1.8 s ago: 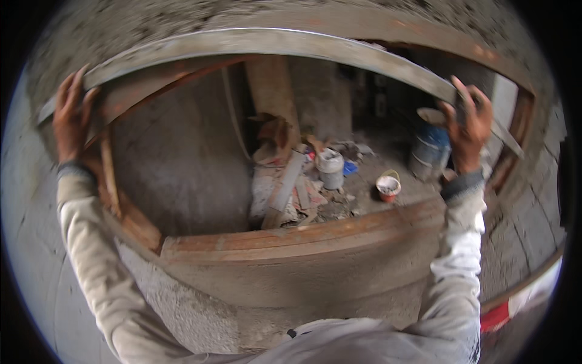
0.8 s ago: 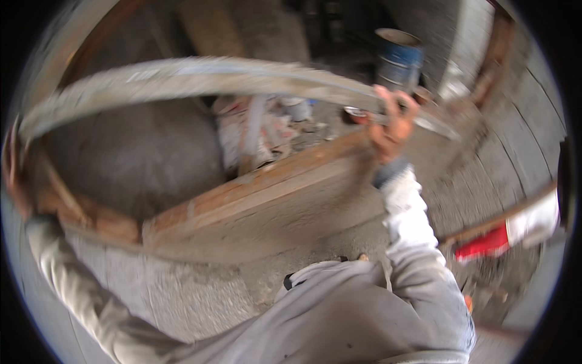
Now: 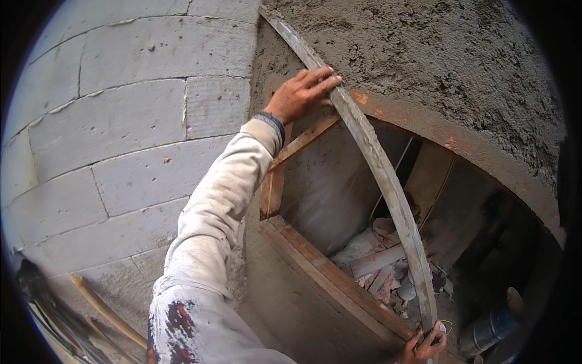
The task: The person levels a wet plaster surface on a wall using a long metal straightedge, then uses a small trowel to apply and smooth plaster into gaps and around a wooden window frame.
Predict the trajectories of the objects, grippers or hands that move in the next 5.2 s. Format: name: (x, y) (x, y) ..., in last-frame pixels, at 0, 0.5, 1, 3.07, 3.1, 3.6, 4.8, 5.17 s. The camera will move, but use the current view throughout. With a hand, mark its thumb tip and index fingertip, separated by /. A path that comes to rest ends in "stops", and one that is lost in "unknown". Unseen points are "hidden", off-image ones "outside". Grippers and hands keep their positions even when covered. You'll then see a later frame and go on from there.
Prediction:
long metal straightedge: (387, 177) (351, 191) (359, 195) (419, 153) (418, 150) (363, 157) (341, 186) (325, 237)
left hand: (324, 104)/(339, 81) (317, 155)/(326, 125) (318, 151)/(331, 123) (383, 44)/(358, 19) (381, 42)/(357, 17) (370, 156)/(349, 119) (340, 158)/(328, 134) (328, 206)/(317, 184)
right hand: (424, 328)/(440, 320) (402, 345)/(416, 339) (403, 337)/(419, 330) (419, 268)/(443, 250) (418, 266)/(441, 248) (384, 318)/(402, 306) (355, 316)/(376, 311) (351, 333)/(341, 328)

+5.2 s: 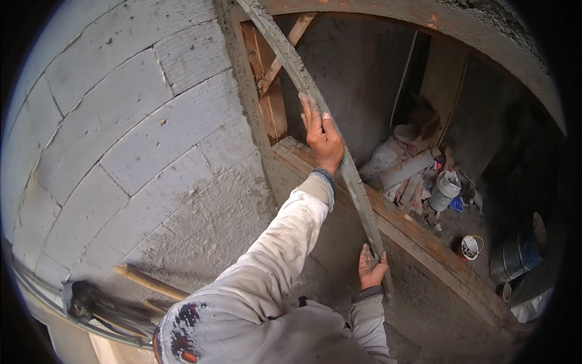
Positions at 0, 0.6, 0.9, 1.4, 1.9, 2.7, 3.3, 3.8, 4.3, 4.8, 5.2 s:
long metal straightedge: (338, 150) (326, 136) (330, 164) (328, 199) (334, 228) (333, 243) (334, 254) (339, 264) (354, 294) (367, 314) (379, 321)
left hand: (329, 116)/(312, 96) (293, 80)/(284, 75) (306, 124)/(300, 120) (315, 174)/(308, 173) (323, 206)/(313, 203) (326, 227)/(317, 224) (324, 235)/(319, 232) (327, 242)/(320, 240) (330, 273)/(332, 278) (326, 285)/(320, 291) (253, 279)/(247, 280)
right hand: (385, 250)/(375, 246) (396, 272)/(389, 267) (403, 284)/(395, 280) (404, 295)/(398, 291) (408, 305)/(403, 303) (408, 315)/(403, 314) (407, 316)/(403, 316) (410, 321)/(406, 318) (437, 354)/(434, 353) (451, 356)/(448, 359) (448, 337)/(440, 342)

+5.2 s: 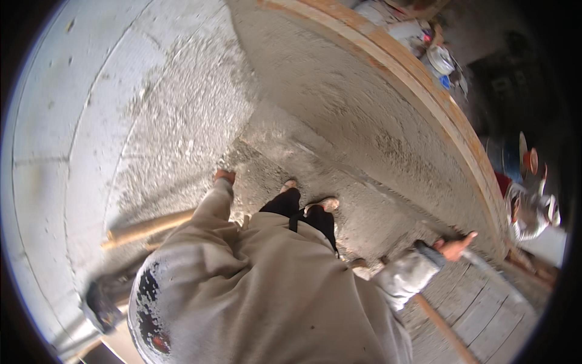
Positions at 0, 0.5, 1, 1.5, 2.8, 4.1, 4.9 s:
long metal straightedge: (414, 211) (443, 256) (459, 286) (468, 306) (422, 279) stops
left hand: (247, 169)/(240, 172) (253, 160)/(253, 160) (272, 136)/(271, 137) (309, 136)/(308, 138) (294, 114)/(292, 116) (313, 211)/(314, 205) (321, 248)/(320, 243)

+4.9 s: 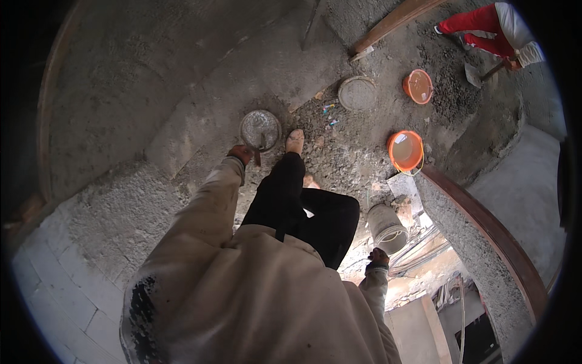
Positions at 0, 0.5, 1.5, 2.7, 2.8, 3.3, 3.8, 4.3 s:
mortar-coated bucket with wire handle: (260, 130) (260, 130) (260, 130) (258, 129) (263, 127) (286, 97) (316, 78) (320, 75)
small wooden-handled trowel: (258, 152) (258, 152) (258, 152) (258, 152) (255, 120) (299, 84) (329, 71) (343, 72)
left hand: (251, 153)/(248, 150) (311, 114)/(307, 114) (262, 129)/(265, 128) (246, 133)/(247, 135) (248, 129)/(250, 132) (281, 89)/(281, 94) (306, 73)/(307, 74) (268, 136)/(264, 133)
right hand: (376, 248)/(375, 246) (404, 166)/(401, 169) (295, 139)/(290, 134) (407, 181)/(406, 181) (407, 178)/(406, 178) (378, 174)/(377, 173) (361, 135)/(361, 133) (355, 77)/(351, 70)

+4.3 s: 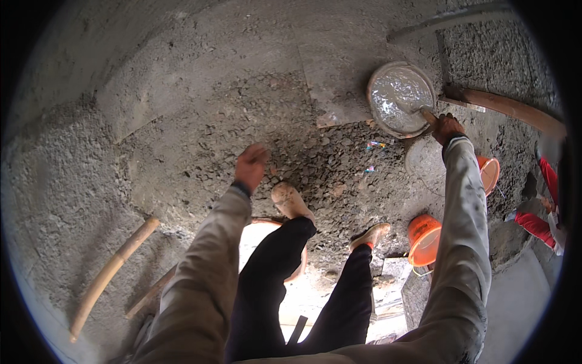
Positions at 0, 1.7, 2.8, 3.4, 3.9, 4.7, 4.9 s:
small wooden-handled trowel: (425, 113) (231, 95) (255, 80) (282, 72) (310, 117) (342, 19) (353, 51)
left hand: (264, 156)/(259, 146) (131, 146)/(139, 130) (103, 100)/(108, 80) (109, 89)/(115, 71) (109, 94)/(116, 79) (208, 86)/(223, 72) (204, 83)/(221, 67)
right hand: (440, 132)/(438, 118) (219, 93)/(229, 85) (244, 85)/(256, 86) (268, 77)/(275, 79) (292, 116)/(290, 119) (349, 23)/(344, 27) (351, 46)/(346, 51)

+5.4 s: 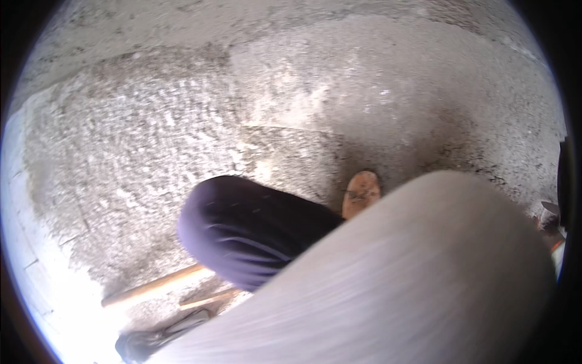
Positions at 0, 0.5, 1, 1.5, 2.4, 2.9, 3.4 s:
small wooden-handled trowel: (542, 191) (527, 193) (519, 240) (558, 198) (501, 263) (420, 69) (368, 102)
left hand: (463, 264)/(486, 239) (398, 154)/(418, 145) (369, 108)/(388, 95) (345, 101)/(357, 85) (355, 101)/(360, 87) (290, 114)/(292, 104) (262, 149)/(262, 138)
right hand: (535, 222)/(531, 219) (519, 203)/(514, 200) (509, 254)/(505, 251) (554, 198)/(551, 192) (491, 260)/(494, 263) (434, 103)/(432, 88) (390, 122)/(384, 100)

